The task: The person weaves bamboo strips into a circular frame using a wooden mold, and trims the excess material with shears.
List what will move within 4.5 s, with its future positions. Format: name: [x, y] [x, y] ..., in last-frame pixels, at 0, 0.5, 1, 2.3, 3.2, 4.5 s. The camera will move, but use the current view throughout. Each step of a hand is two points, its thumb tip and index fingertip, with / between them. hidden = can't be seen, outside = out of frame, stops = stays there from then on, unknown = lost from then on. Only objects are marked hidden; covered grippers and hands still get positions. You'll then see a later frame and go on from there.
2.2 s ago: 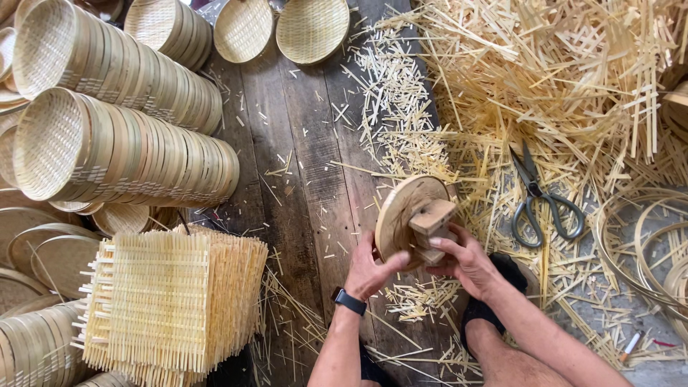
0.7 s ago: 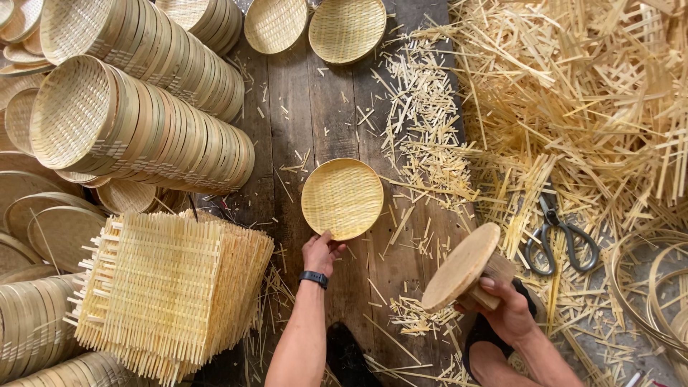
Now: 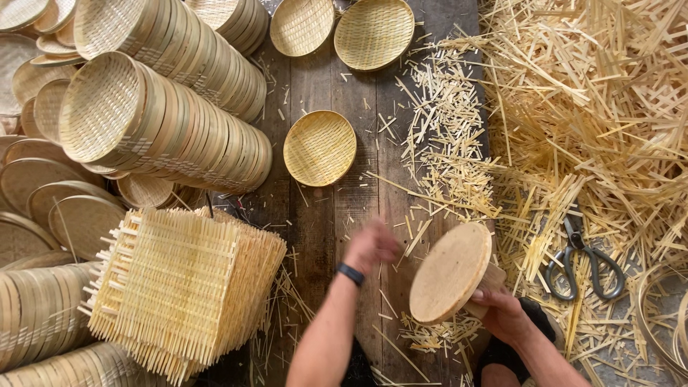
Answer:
round wooden mold with handle: [454, 273] [429, 247] [429, 245] hidden hidden hidden
woven bamboo mat: [170, 283] [170, 283] [168, 286] [437, 255] [428, 241] [458, 245]
left hand: [376, 221]/[390, 234] [320, 238]/[290, 219] [231, 291]/[193, 274] [440, 312]/[438, 285] [391, 250]/[376, 237] [434, 246]/[452, 252]
right hand: [476, 294]/[461, 263] [478, 275]/[473, 267] [485, 282]/[478, 281] [481, 263]/[486, 256] [549, 264]/[561, 257] [650, 291]/[611, 288]

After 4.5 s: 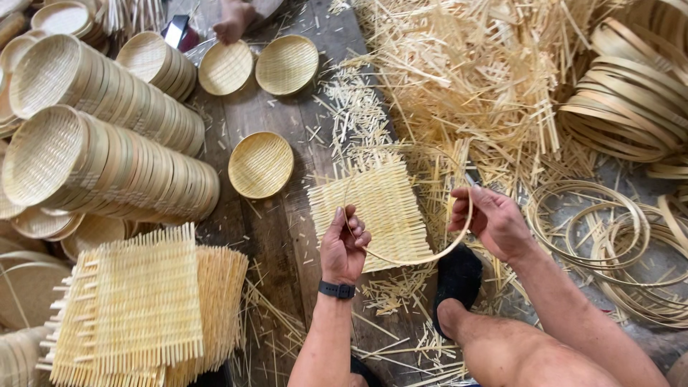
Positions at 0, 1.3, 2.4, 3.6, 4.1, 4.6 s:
woven bamboo mat: [369, 215] [369, 215] [369, 215] [364, 210] [369, 198] [369, 195]
thin bamboo hoop: [406, 204] [373, 223] [368, 216] [369, 218] [374, 211] [374, 209]
left hand: [335, 209]/[350, 209] [308, 209]/[320, 215] [328, 226]/[322, 221] [329, 227]/[326, 223] [356, 179]/[356, 170] [353, 176]/[354, 174]
right hand: [476, 190]/[458, 198] [424, 203]/[420, 201] [404, 203]/[406, 197] [404, 203]/[408, 195] [359, 260]/[352, 224] [354, 251]/[347, 220]

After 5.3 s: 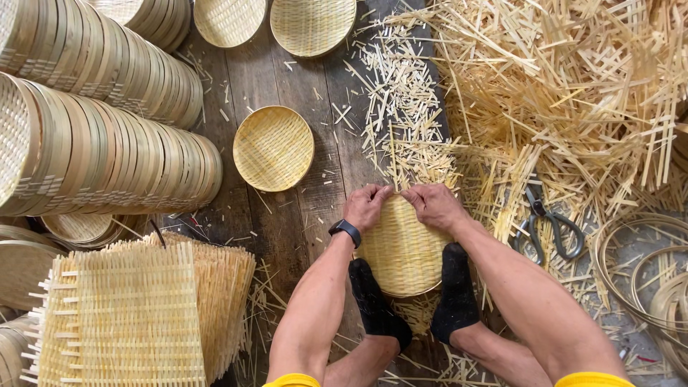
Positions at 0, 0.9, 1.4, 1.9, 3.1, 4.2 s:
round wooden mold with handle: hidden hidden hidden hidden [404, 248] [420, 261]
woven bamboo mat: [402, 242] [394, 243] [401, 247] [405, 253] [409, 249] [426, 267]
large metal shears: [539, 212] [539, 212] [539, 212] [539, 212] [542, 256] [471, 239]
left hand: [390, 188]/[385, 196] [383, 187]/[377, 194] [351, 217]/[352, 221] [398, 215]/[378, 189] [418, 269]/[386, 222] [427, 285]/[401, 228]
right hand: [402, 194]/[410, 211] [404, 183]/[411, 203] [357, 202]/[377, 197] [541, 228]/[553, 206] [532, 272]/[524, 263] [482, 253]/[501, 240]

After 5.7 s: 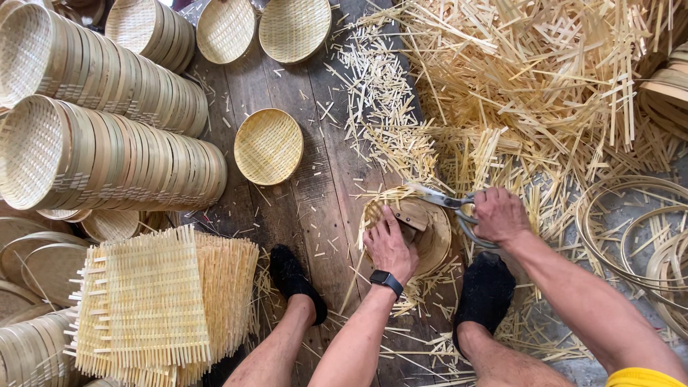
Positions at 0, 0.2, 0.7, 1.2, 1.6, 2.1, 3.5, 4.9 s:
large metal shears: [458, 204] [464, 203] [461, 202] [451, 200] [449, 202] [465, 204] [457, 203] [475, 195]
left hand: [405, 245]/[380, 203] [401, 246]/[385, 201] [399, 251]/[402, 201] [429, 251]/[413, 208] [419, 259]/[424, 219] [428, 232]/[375, 206] [434, 238]/[396, 203] [424, 262]/[431, 234]
right hand: [478, 210]/[490, 205] [482, 209]/[498, 203] [474, 208]/[491, 200] [465, 206]/[482, 192] [464, 215]/[479, 193] [472, 218]/[498, 207] [467, 210]/[487, 197] [489, 206]/[504, 209]

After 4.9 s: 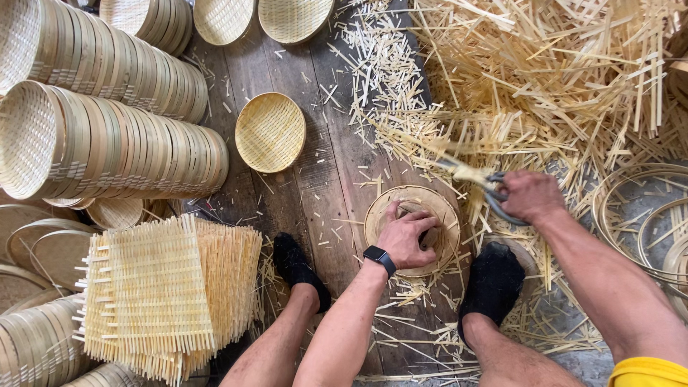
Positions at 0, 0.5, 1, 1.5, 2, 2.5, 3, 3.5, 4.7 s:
round wooden mold with handle: [413, 229] [415, 236] [415, 236] [412, 235] [416, 219] [409, 218] [424, 226] [422, 230] [453, 260]
woven bamboo mat: [413, 230] [418, 230] [419, 232] [412, 235] [418, 221] [409, 219] [412, 214] [397, 207] [270, 129]
large metal shears: [486, 182] [523, 172] stops
left hand: [431, 252]/[438, 222] [425, 192]/[416, 181] [429, 188]/[416, 185] [374, 221]/[368, 217] [379, 241]/[383, 243] [389, 247]/[394, 248] [409, 236]/[396, 209] [361, 199]/[372, 195] [287, 165]/[291, 158]
right hand: [500, 193]/[517, 196] [468, 222]/[473, 213] [453, 225]/[457, 226] [453, 237]/[464, 239] [451, 239]/[453, 240] [438, 241]/[442, 245] [428, 229]/[416, 220] [437, 229]/[419, 222] [484, 259]/[465, 255]

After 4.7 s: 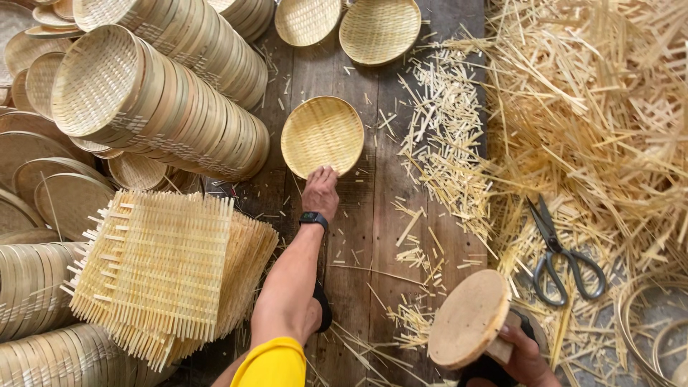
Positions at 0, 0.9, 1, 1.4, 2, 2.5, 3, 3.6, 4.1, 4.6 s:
round wooden mold with handle: [471, 319] [459, 304] [449, 287] [427, 261] [425, 255] hidden hidden hidden hidden hidden
woven bamboo mat: [163, 262] [163, 262] [163, 262] [163, 262] [306, 235] [432, 267] [439, 262] [467, 268] stops
thin bamboo hoop: hidden hidden hidden hidden hidden hidden hidden outside outside [530, 295]
left hand: [330, 178]/[336, 172] [414, 245]/[405, 262] [414, 254]/[417, 254] [304, 228]/[269, 209] [321, 285]/[330, 271] [393, 265]/[367, 240] [381, 262]/[368, 245] [375, 242]/[348, 226] [434, 254]/[415, 232] [471, 261]/[487, 271]
right hand: [503, 327]/[481, 317] [496, 304]/[465, 292] [492, 281]/[454, 270] [473, 291]/[463, 292] [491, 290]/[477, 287] [477, 282]/[482, 277] [488, 280]/[497, 273] [679, 381]/[680, 378] outside [633, 320]/[663, 301]

